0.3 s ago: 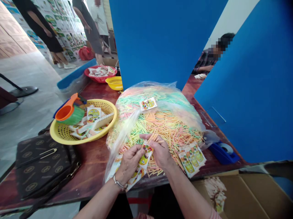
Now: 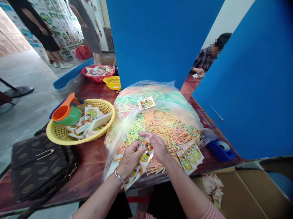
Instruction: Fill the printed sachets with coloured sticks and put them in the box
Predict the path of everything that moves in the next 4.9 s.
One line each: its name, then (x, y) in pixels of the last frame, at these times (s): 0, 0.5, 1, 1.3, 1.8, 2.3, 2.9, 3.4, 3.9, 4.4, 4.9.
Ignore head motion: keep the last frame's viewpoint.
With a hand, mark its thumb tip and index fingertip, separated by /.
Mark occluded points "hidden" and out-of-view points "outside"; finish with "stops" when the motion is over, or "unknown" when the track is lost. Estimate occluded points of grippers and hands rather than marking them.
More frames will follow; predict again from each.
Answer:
printed sachet: (146, 153) (190, 153) (196, 152) (196, 152) (196, 152) (196, 152) (196, 152) (196, 152) hidden hidden hidden
printed sachet: hidden hidden (134, 165) (134, 165) (134, 166) (138, 151) (143, 152) (148, 154) (197, 152) (202, 157) (202, 157)
bunch of coloured sticks: hidden hidden hidden hidden hidden (156, 118) (151, 131) (148, 142) hidden hidden hidden
left hand: (146, 147)/(146, 148) (149, 155)/(149, 153) (128, 165)/(127, 162) (126, 160)/(129, 160) (128, 158)/(130, 162) (135, 152)/(135, 156) (141, 150)/(141, 153) (144, 153)/(144, 152) (144, 162)/(143, 160) (129, 165)/(129, 161) (128, 162)/(133, 160)
right hand: (151, 135)/(144, 131) (187, 145)/(183, 144) (174, 134)/(172, 129) (150, 118)/(148, 117) (148, 118)/(147, 117) (155, 118)/(151, 119) (152, 128)/(148, 129) (149, 150)/(147, 137) (198, 144)/(194, 140) (167, 128)/(163, 124) (149, 119)/(147, 118)

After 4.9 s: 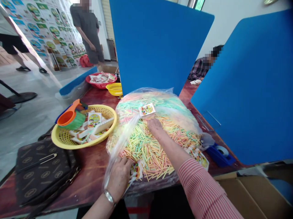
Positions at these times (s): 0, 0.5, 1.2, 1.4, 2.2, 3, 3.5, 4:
printed sachet: (135, 171) (133, 170) (141, 160) (138, 161) (143, 158) (144, 154) (136, 157) (147, 162)
bunch of coloured sticks: hidden hidden (158, 129) (156, 133) (149, 141) hidden hidden hidden
left hand: (129, 166)/(134, 164) (129, 165)/(133, 160) (139, 155)/(136, 161) (140, 154)/(139, 160) (140, 154)/(142, 155) (143, 149)/(144, 149) (132, 154)/(133, 155) (144, 158)/(144, 160)

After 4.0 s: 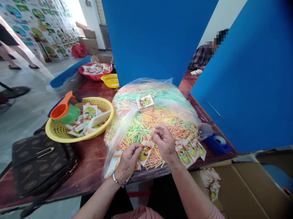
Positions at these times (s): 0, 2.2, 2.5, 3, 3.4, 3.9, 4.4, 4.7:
printed sachet: (145, 153) (199, 150) stops
printed sachet: hidden (129, 165) (129, 165) (132, 158) (134, 153) (142, 153) stops
bunch of coloured sticks: hidden hidden hidden hidden (146, 116) (161, 119) (165, 124) (162, 127)
left hand: (141, 149)/(142, 151) (127, 156)/(129, 156) (125, 155)/(128, 156) (131, 153)/(130, 155) (135, 148)/(133, 150) (141, 148)/(140, 153) (145, 150)/(143, 154) (145, 148)/(143, 152)
right hand: (153, 134)/(155, 129) (141, 124)/(140, 123) (138, 124)/(138, 124) unknown

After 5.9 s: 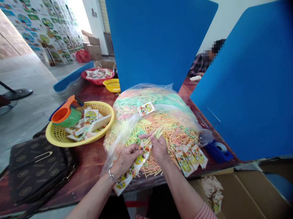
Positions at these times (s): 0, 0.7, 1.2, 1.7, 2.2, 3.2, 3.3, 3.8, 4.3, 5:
printed sachet: (142, 156) (146, 145) (147, 140) (148, 145) (137, 152) (147, 152) (149, 150) (201, 154) stops
bunch of coloured sticks: (156, 135) (148, 130) hidden hidden hidden hidden hidden hidden hidden hidden
left hand: (143, 151)/(140, 155) (148, 140)/(146, 141) (146, 136)/(146, 138) (146, 141)/(146, 143) (136, 146)/(137, 149) (145, 148)/(145, 148) (146, 147)/(147, 147) (153, 156)/(153, 156) (141, 159)/(142, 162) (126, 168)/(125, 163)
right hand: (151, 137)/(149, 136) (147, 132)/(147, 125) (158, 127)/(154, 126) (156, 128)/(156, 128) (152, 132)/(150, 133) (151, 144)/(150, 137) (151, 147)/(152, 137) (203, 152)/(200, 148) (166, 132)/(162, 129) (144, 122)/(142, 122)

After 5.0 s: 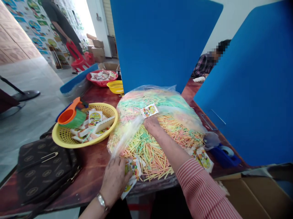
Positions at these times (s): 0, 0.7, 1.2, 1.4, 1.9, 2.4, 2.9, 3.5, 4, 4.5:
printed sachet: (133, 170) (132, 172) (134, 165) (134, 163) (144, 161) (146, 162) (148, 163) (147, 162) stops
bunch of coloured sticks: hidden (156, 121) (154, 126) (156, 125) (160, 131) (159, 138) (159, 141) (161, 144) stops
left hand: (129, 170)/(128, 166) (131, 164)/(133, 165) unknown
right hand: (147, 123)/(145, 124) (155, 121)/(152, 122) (155, 127)/(153, 127) (156, 127)/(153, 127) (161, 128)/(158, 128) (162, 132)/(161, 132) (163, 136)/(160, 136) (163, 138)/(158, 140) stops

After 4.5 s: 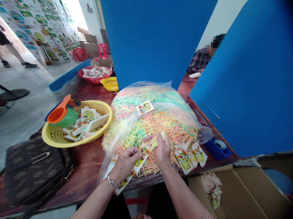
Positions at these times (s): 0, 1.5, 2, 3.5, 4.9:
printed sachet: (140, 159) (145, 152) (171, 156) (200, 157) (200, 157)
printed sachet: hidden hidden (127, 165) (127, 165) (127, 172)
printed sachet: (145, 108) (145, 108) (145, 108) (142, 96) (143, 106)
left hand: (143, 154)/(141, 157) (145, 148)/(143, 149) (168, 160)/(168, 157) (139, 101)/(140, 96) (124, 163)/(126, 165)
right hand: (159, 134)/(154, 135) (147, 137)/(144, 129) (177, 150)/(173, 149) (181, 143)/(180, 137) (143, 134)/(142, 133)

